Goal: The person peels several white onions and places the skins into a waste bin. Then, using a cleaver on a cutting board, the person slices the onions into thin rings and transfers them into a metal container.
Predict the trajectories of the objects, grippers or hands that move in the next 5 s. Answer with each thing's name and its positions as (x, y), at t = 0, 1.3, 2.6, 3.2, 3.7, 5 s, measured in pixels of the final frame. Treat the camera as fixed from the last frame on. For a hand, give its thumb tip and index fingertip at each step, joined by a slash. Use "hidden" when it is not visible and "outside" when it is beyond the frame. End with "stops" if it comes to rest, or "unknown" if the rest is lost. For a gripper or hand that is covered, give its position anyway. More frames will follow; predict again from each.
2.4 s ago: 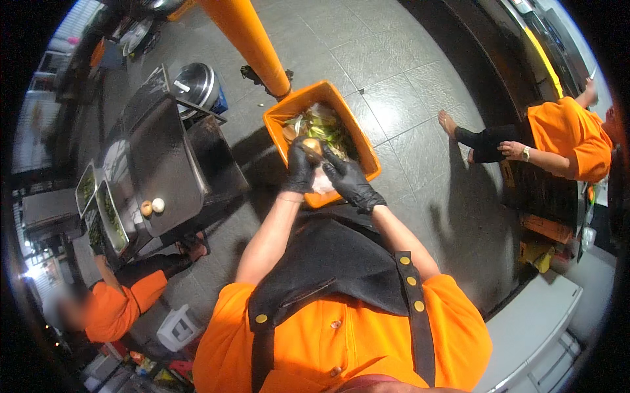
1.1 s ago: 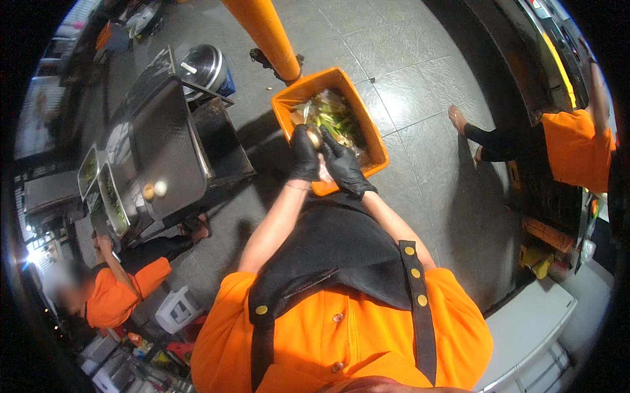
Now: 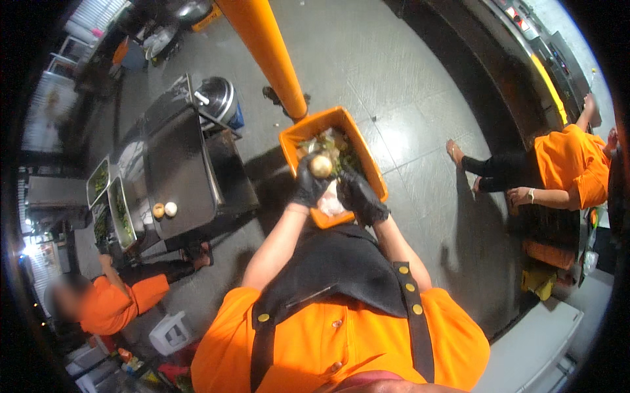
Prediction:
white onion: (321, 166) (315, 158) (316, 175) (325, 177) (324, 184) (320, 173)
small knife: hidden (324, 163) (330, 188) (331, 174) (344, 157) (332, 181)
left hand: (310, 153)/(323, 149) (305, 142)/(318, 139) (307, 162)/(317, 160) (315, 162)/(328, 162) (318, 171)/(328, 166) (309, 160)/(319, 159)
right hand: (343, 176)/(337, 176) (329, 176)/(332, 168) (333, 197)/(333, 180) (335, 187)/(335, 170) (347, 171)/(346, 163) (336, 189)/(336, 172)

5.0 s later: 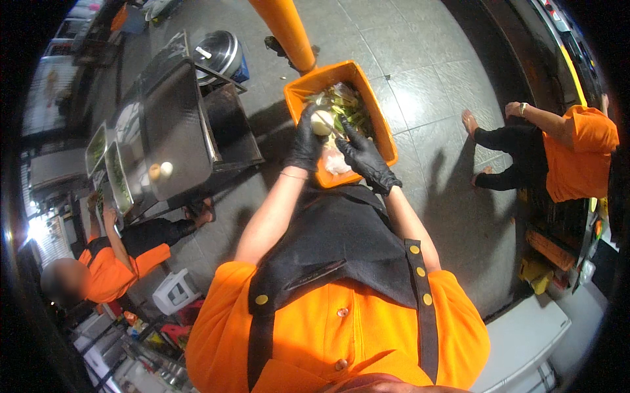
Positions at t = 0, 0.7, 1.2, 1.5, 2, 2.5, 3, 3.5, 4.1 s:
white onion: (322, 123) (323, 121) (323, 122) (320, 126) (309, 123) (317, 119) (325, 117) (326, 117) (319, 111)
small knife: (335, 131) (336, 117) (358, 102) (328, 125) (352, 108) (329, 124) (356, 103) (339, 111) (327, 114)
left hand: (311, 108)/(322, 108) (322, 115)/(320, 108) (324, 113)/(326, 108) (312, 109)/(324, 111) (302, 109)/(311, 106) (312, 117)/(316, 103) (335, 123)/(329, 102) (337, 119)/(332, 103) (306, 100)/(316, 96)
right hand: (338, 139)/(340, 121) (335, 126)/(330, 117) (359, 122)/(361, 110) (335, 140)/(334, 122) (354, 126)/(357, 116) (338, 142)/(338, 122) (358, 125)/(355, 116) (342, 126)/(341, 112) (334, 131)/(333, 109)

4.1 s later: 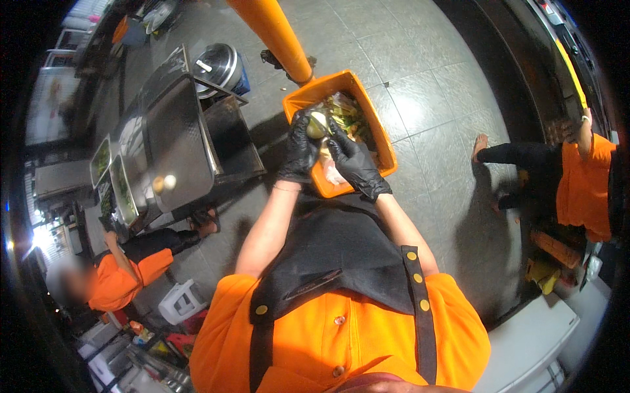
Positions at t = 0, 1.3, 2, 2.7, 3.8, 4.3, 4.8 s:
white onion: (316, 125) (323, 129) (254, 128) (170, 171) stops
white onion: (159, 185) (159, 185) (159, 185) (146, 179) (325, 125) (321, 129) (321, 132)
small knife: (324, 127) (347, 109) (368, 144) (365, 154) (331, 128) stops
left hand: (303, 114)/(313, 109) (309, 117)/(320, 114) (258, 129)/(258, 115) (148, 171)/(147, 169) (315, 116)/(326, 115) (317, 118)/(324, 116) (314, 115)/(327, 109)
right hand: (331, 144)/(330, 122) (349, 128)/(344, 120) (365, 150)/(374, 133) (372, 167)/(366, 151) (334, 144)/(336, 126) (328, 135)/(322, 129) (342, 130)/(339, 126)

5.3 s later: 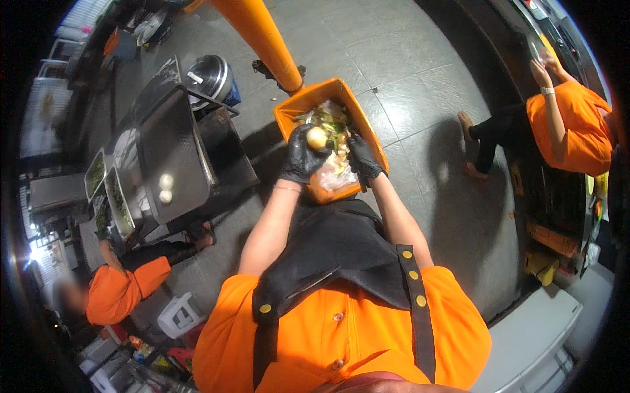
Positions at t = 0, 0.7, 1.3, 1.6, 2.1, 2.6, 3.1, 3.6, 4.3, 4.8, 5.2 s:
white onion: (317, 138) (313, 128) (331, 135) (317, 128) (319, 133) (321, 130) (322, 130) (322, 127) (315, 128) (314, 126) (320, 133)
small knife: (348, 131) (326, 136) (340, 116) (353, 120) (324, 134) (338, 109) (337, 114) (330, 129) (331, 131) (329, 116) (339, 108)
left hand: (306, 125)/(321, 123) (309, 119)/(319, 117) (325, 123)/(330, 119) (327, 138)/(321, 118) (306, 119)/(320, 116) (323, 129)/(321, 113) (327, 136)/(323, 118) (335, 139)/(330, 122) (324, 134)/(319, 118) (310, 135)/(309, 118) (315, 136)/(320, 119)
right hand: (348, 139)/(345, 135) (327, 151)/(326, 143) (344, 126)/(339, 128) (348, 130)/(347, 127) (331, 149)/(332, 131) (343, 128)/(334, 122) (348, 137)/(347, 123) (339, 140)/(335, 123) (340, 143)/(339, 130) (335, 134)/(329, 138) (341, 127)/(340, 119)

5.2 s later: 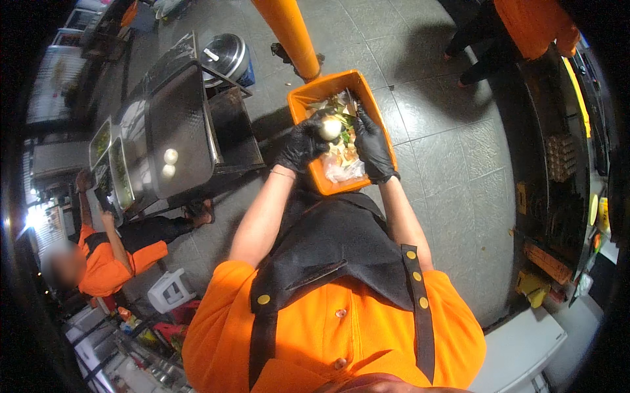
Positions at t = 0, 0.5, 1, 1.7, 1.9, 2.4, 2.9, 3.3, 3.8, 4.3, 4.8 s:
white onion: (331, 127) (327, 124) (331, 133) (329, 141) (330, 137) (337, 137) (240, 140) (177, 161) stops
small knife: (353, 103) (340, 129) (355, 117) (333, 129) (350, 123) (373, 123) (366, 152) (344, 155) hidden hidden hidden
left hand: (325, 130)/(332, 113) (333, 133)/(333, 116) (330, 140)/(329, 121) (320, 121)/(333, 120) (329, 127)/(335, 123) (341, 140)/(340, 117) (256, 137)/(257, 134) (184, 152)/(178, 157) (245, 248)/(234, 252) (247, 295)/(246, 303) (222, 295)/(222, 297)
right hand: (353, 123)/(353, 114) (345, 139)/(346, 126) (357, 130)/(351, 134) (341, 146)/(343, 123) (350, 137)/(346, 130) (372, 133)/(372, 128) (366, 150)/(370, 163) (353, 163)/(351, 158) (356, 154)/(357, 151) (250, 197)/(252, 190) (188, 248)/(188, 242)

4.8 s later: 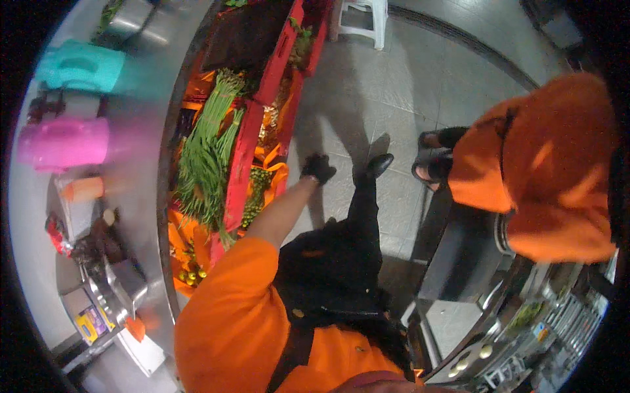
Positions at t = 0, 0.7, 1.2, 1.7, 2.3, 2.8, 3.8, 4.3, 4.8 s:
white onion: hidden hidden hidden (339, 94) (364, 316) (366, 391) (385, 389) stops
small knife: hidden hidden hidden hidden (366, 323) outside (378, 390) outside (374, 392)
left hand: (330, 170)/(325, 158) (288, 67)/(286, 64) (289, 57)/(284, 57) (333, 88)/(337, 90) (376, 310)/(376, 314) outside/(370, 390) (395, 391)/(391, 388) (387, 391)/(384, 391) (389, 391)/(386, 390)
right hand: (428, 245)/(431, 243) (411, 97)/(414, 95) (410, 96)/(414, 94) (423, 170)/(427, 168) (354, 335)/(364, 326) outside/(365, 392) (376, 392)/(378, 387) outside outside/(374, 392)

